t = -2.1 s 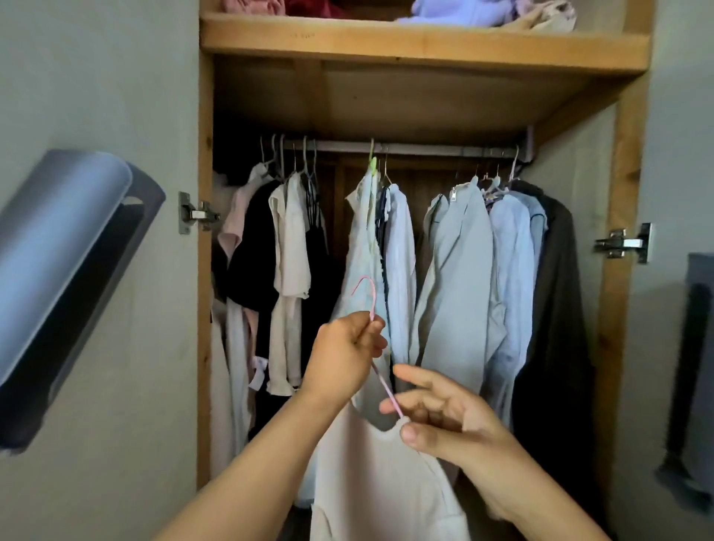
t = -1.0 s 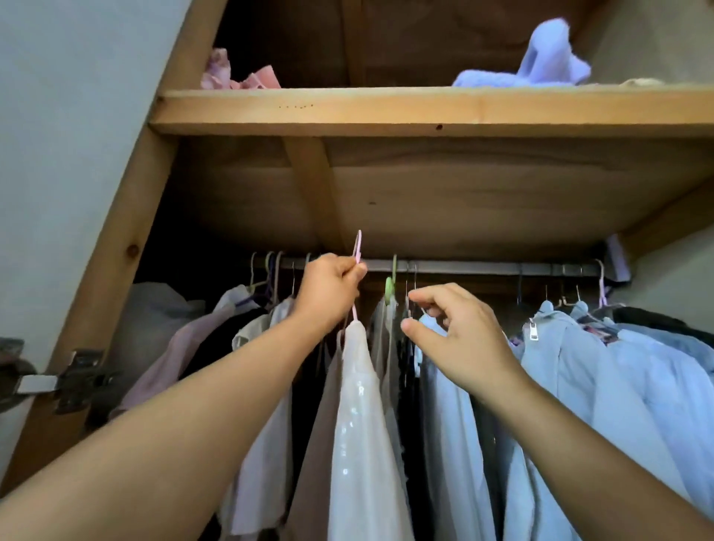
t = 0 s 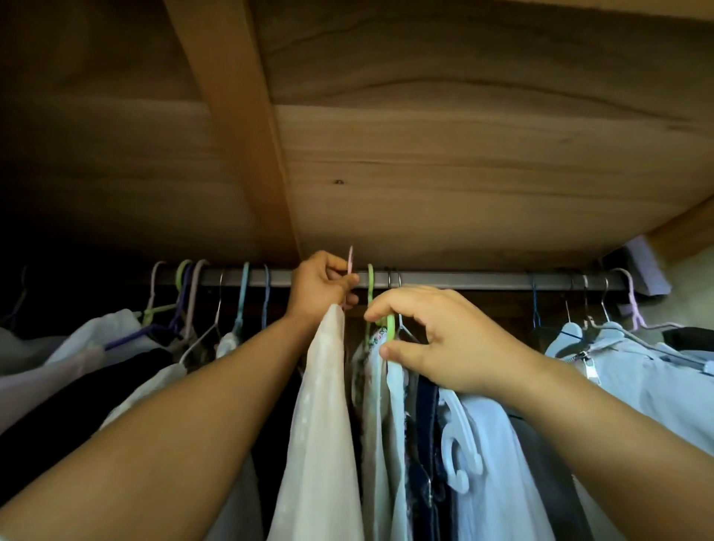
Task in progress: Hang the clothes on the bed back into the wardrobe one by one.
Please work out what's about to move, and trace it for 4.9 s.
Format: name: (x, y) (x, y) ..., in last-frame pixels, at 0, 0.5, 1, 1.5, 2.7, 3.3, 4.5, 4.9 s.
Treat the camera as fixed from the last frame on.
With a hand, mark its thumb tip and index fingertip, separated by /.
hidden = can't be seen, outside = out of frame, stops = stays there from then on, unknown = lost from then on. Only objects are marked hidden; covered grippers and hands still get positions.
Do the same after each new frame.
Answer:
cream sequined dress on pink hanger: (318, 446) (379, 467) hidden hidden hidden hidden hidden hidden
left hand: (352, 277)/(346, 271) (354, 299)/(345, 284) (280, 538)/(294, 522) unknown
right hand: (373, 342)/(355, 310) (392, 346)/(376, 306) (409, 522)/(383, 468) unknown

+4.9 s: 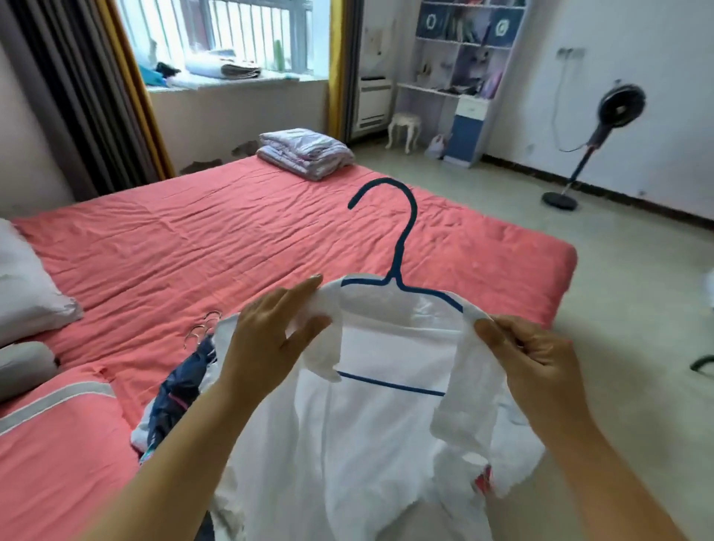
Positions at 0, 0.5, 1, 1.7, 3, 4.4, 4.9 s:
white shirt on blue hanger: (374, 441) outside hidden hidden hidden hidden hidden
left hand: (326, 313)/(320, 279) outside/(697, 303) unknown

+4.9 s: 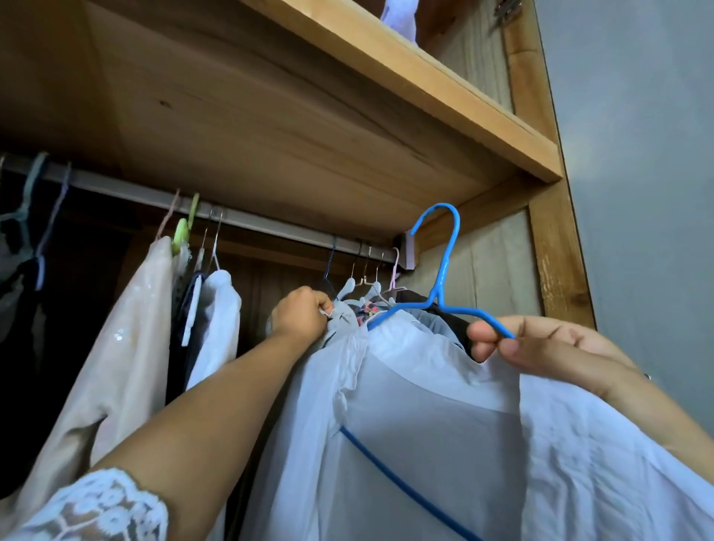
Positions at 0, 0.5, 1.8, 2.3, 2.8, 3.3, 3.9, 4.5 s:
white shirt on blue hanger: (446, 452) (418, 445) (321, 369) (317, 401) (309, 445) (255, 489) (249, 498) outside
left hand: (320, 311)/(332, 318) (296, 308)/(315, 321) (279, 277)/(283, 272) (333, 313)/(323, 306) (328, 347)/(334, 289) (256, 354)/(278, 270) outside/(270, 515) outside
right hand: (490, 385)/(476, 351) (454, 304)/(432, 297) (311, 265)/(319, 272) (299, 278)/(312, 290) (325, 336)/(308, 323) (440, 449)/(422, 403) outside/(400, 510) outside

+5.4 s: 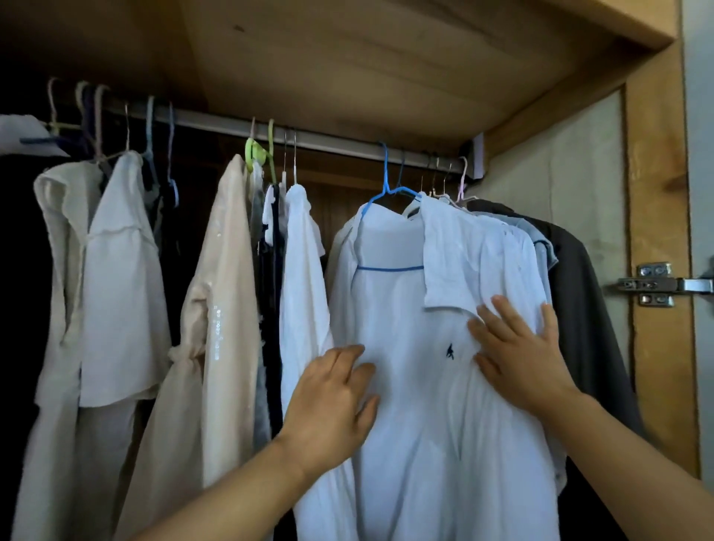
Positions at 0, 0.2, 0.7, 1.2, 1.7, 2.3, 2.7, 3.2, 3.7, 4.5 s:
white shirt on blue hanger: (424, 379) (436, 364) (410, 324) (416, 317) (413, 321) (412, 403) (412, 403) hidden hidden hidden
left hand: (372, 396)/(368, 376) (419, 330)/(410, 301) (400, 164)/(376, 150) (416, 195)/(394, 170) (419, 186)/(394, 179) (403, 369)/(400, 358) outside unknown
right hand: (478, 352)/(478, 332) (462, 319)/(453, 301) (448, 205)/(454, 174) (441, 223)/(452, 183) (441, 227)/(462, 190) (464, 344)/(460, 315) outside unknown

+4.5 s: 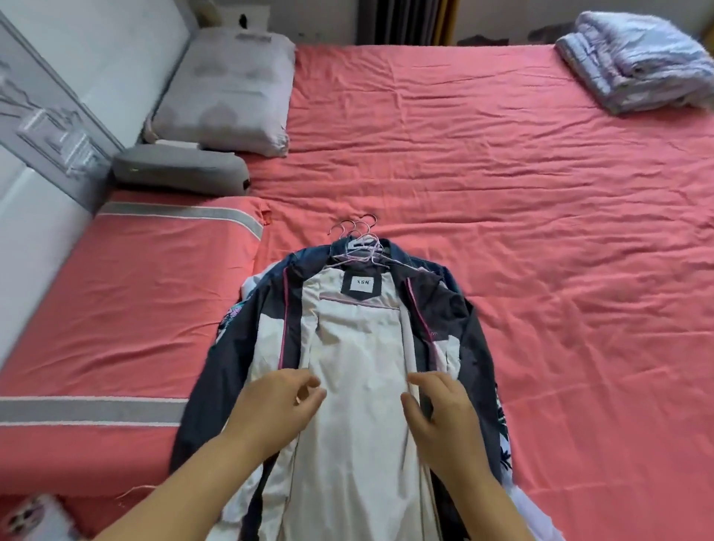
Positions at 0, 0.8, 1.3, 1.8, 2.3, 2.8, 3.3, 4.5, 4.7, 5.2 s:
navy and white jacket on pink hanger: (351, 407) (357, 382) (362, 368) (355, 399) outside hidden hidden hidden hidden hidden
left hand: (327, 382)/(326, 381) (335, 343)/(332, 344) (349, 325)/(345, 323) (269, 280)/(284, 255) unknown
right hand: (405, 393)/(405, 380) (405, 295)/(429, 270) (426, 284)/(422, 269) (490, 342)/(493, 330) unknown

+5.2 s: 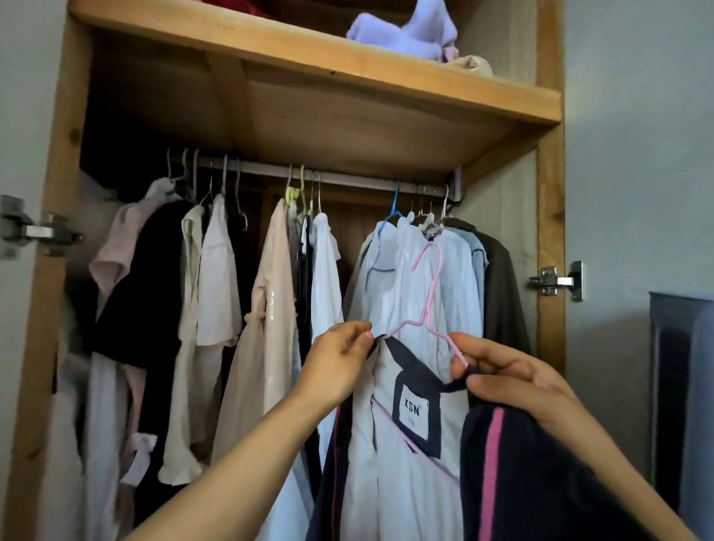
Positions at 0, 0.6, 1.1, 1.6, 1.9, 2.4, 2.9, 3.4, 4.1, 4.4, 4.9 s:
navy and white jacket on pink hanger: (446, 469) (437, 346) (417, 291) (406, 280) (405, 287) (404, 305) (408, 305) (422, 298) (408, 310) (400, 352) (400, 352)
left hand: (368, 330)/(373, 322) (363, 261)/(367, 253) (361, 224)/(369, 229) (372, 224)/(368, 214) (374, 230)/(372, 219) (385, 243)/(389, 237) (390, 223)/(382, 206) (414, 208)/(396, 210) (386, 230)/(377, 226) (370, 280)/(368, 276) (252, 517)/(242, 514)
right hand: (489, 412)/(440, 344) (398, 237)/(394, 220) (386, 211)/(386, 199) (380, 211)/(377, 201) (378, 229)/(379, 226) (398, 240)/(397, 223) (411, 223)/(414, 220) (436, 245)/(436, 239) (411, 254)/(425, 235) (392, 288)/(402, 269) (284, 466)/(283, 455)

